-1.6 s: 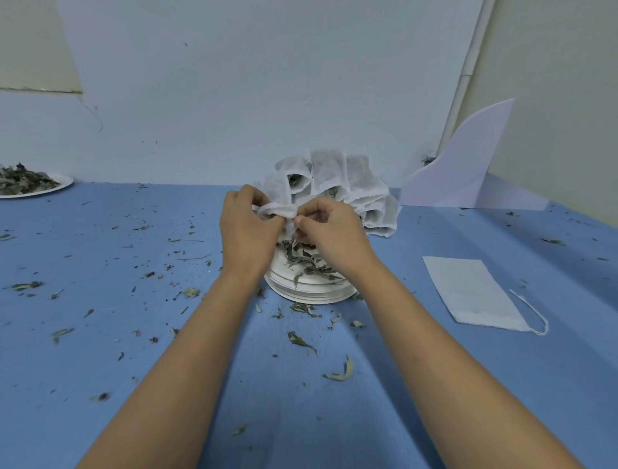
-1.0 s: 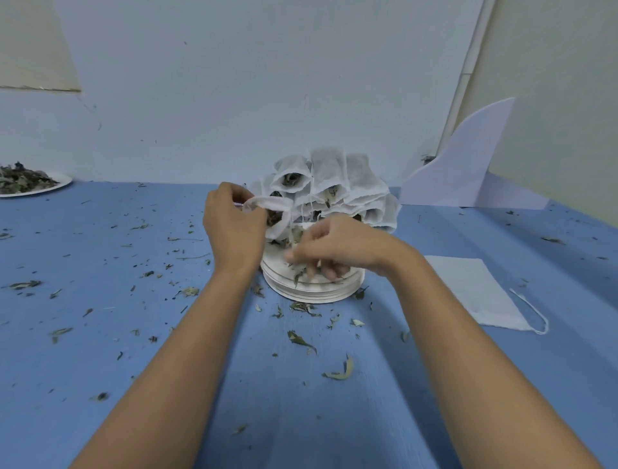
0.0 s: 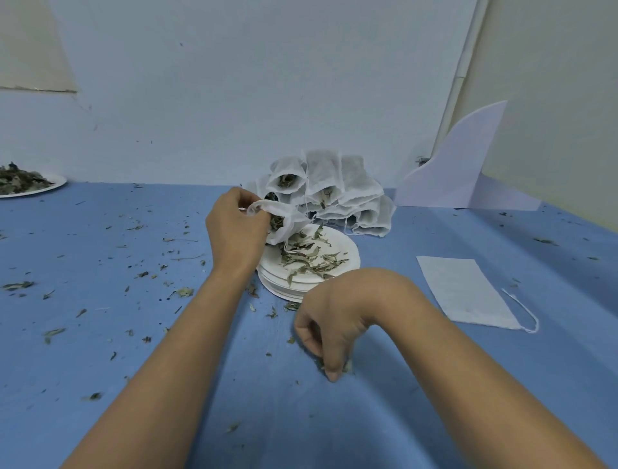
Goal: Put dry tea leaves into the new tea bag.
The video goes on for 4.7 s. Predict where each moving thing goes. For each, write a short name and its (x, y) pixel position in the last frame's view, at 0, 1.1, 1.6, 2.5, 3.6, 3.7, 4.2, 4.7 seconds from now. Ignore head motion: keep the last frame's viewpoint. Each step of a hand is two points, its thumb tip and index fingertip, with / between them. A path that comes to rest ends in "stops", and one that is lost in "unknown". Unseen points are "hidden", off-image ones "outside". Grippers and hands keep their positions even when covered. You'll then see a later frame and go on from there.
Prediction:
white drawstring tea bag: (280, 219) (238, 198) (241, 201) (245, 204) (243, 216) (245, 216) (253, 212) (250, 212)
bunch of dry tea leaves: (311, 257) (289, 249) (299, 237) (302, 231) (303, 249) (300, 249) (295, 247) (292, 246)
left hand: (259, 209)/(261, 204) (212, 192)/(206, 197) (217, 194)/(211, 199) (225, 195)/(219, 202) (222, 212)/(218, 212) (223, 212)/(220, 212) (232, 206)/(232, 207) (228, 207)/(227, 208)
right hand: (329, 378)/(320, 359) (261, 267)/(263, 223) (274, 236)/(277, 224) (284, 231)/(293, 204) (295, 261)/(285, 236) (293, 257)/(285, 237) (290, 252)/(288, 238) (297, 216)/(307, 230)

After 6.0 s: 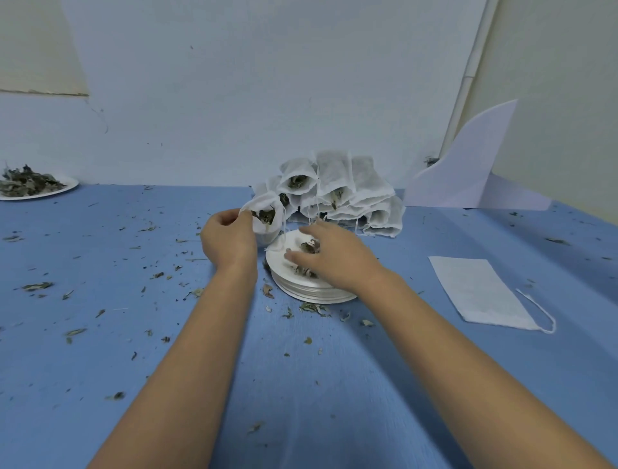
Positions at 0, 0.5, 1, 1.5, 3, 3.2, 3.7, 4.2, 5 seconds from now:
white drawstring tea bag: (266, 217) (273, 216) (290, 218) (300, 200) (301, 217) (303, 213) (287, 218) (292, 220) (281, 199)
bunch of dry tea leaves: (309, 254) (320, 264) (327, 229) (346, 240) (338, 267) (338, 267) (338, 267) (338, 267) (317, 267)
left hand: (244, 212)/(241, 210) (254, 205)/(252, 207) (282, 202)/(280, 204) (332, 239)/(335, 221) (315, 219)/(304, 219) (312, 218)/(301, 217) (278, 218)/(274, 218) (286, 216)/(276, 215) (280, 197)/(263, 200)
right hand: (288, 252)/(299, 229) (318, 254)/(309, 249) (305, 217)/(304, 200) (325, 228)/(324, 216) (315, 215)/(313, 214) (313, 213)/(314, 207) (293, 215)/(293, 215) (302, 215)/(305, 211) (319, 268)/(312, 265)

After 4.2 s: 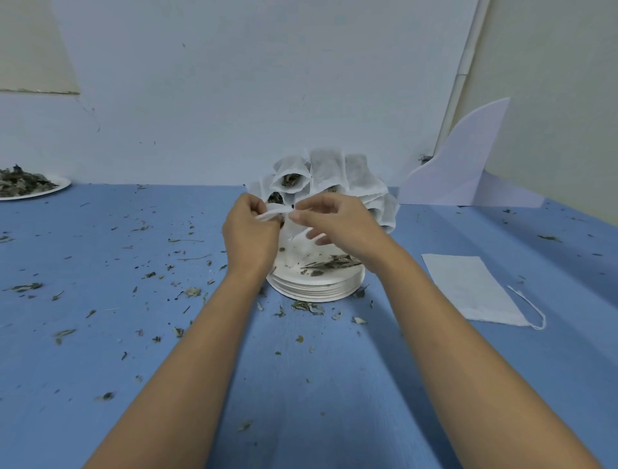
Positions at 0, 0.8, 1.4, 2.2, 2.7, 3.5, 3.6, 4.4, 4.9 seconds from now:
white drawstring tea bag: (282, 219) (271, 197) (256, 189) (263, 192) (266, 193) (296, 212) (307, 207) (286, 206) (277, 202)
bunch of dry tea leaves: (331, 263) (304, 265) (303, 258) (303, 258) (291, 270) (308, 223) (317, 228) hidden hidden
left hand: (276, 214)/(266, 214) (270, 196)/(253, 198) (257, 186)/(239, 190) (259, 184)/(243, 191) (262, 186)/(247, 192) (293, 212)/(290, 205) (308, 220)/(307, 213) (294, 208)/(281, 215) (268, 206)/(261, 209)
right hand: (292, 213)/(295, 210) (310, 266)/(303, 263) (307, 237)/(310, 232) (303, 255)/(290, 222) (300, 260)/(283, 264) (309, 226)/(303, 215) (314, 227)/(308, 218) (305, 220)/(285, 209) (305, 271)/(309, 273)

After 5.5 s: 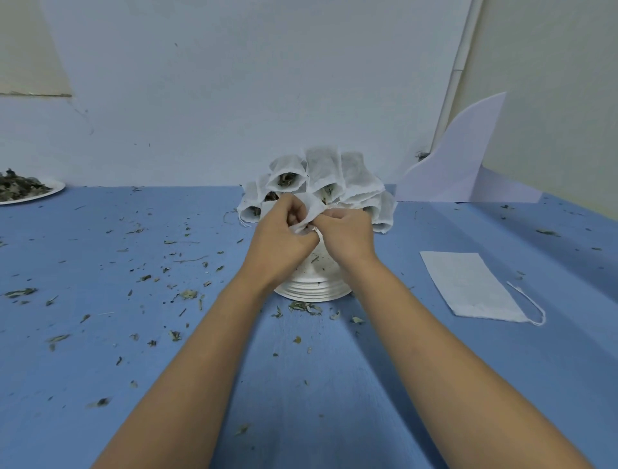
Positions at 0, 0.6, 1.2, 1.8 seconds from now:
white drawstring tea bag: (308, 208) (299, 209) (300, 209) (298, 142)
left hand: (313, 228)/(304, 221) (300, 208)/(282, 220) (282, 217)/(278, 210) (269, 159)/(277, 133)
right hand: (310, 221)/(334, 232) (309, 213)/(302, 205) (317, 217)/(323, 208) (323, 161)/(314, 130)

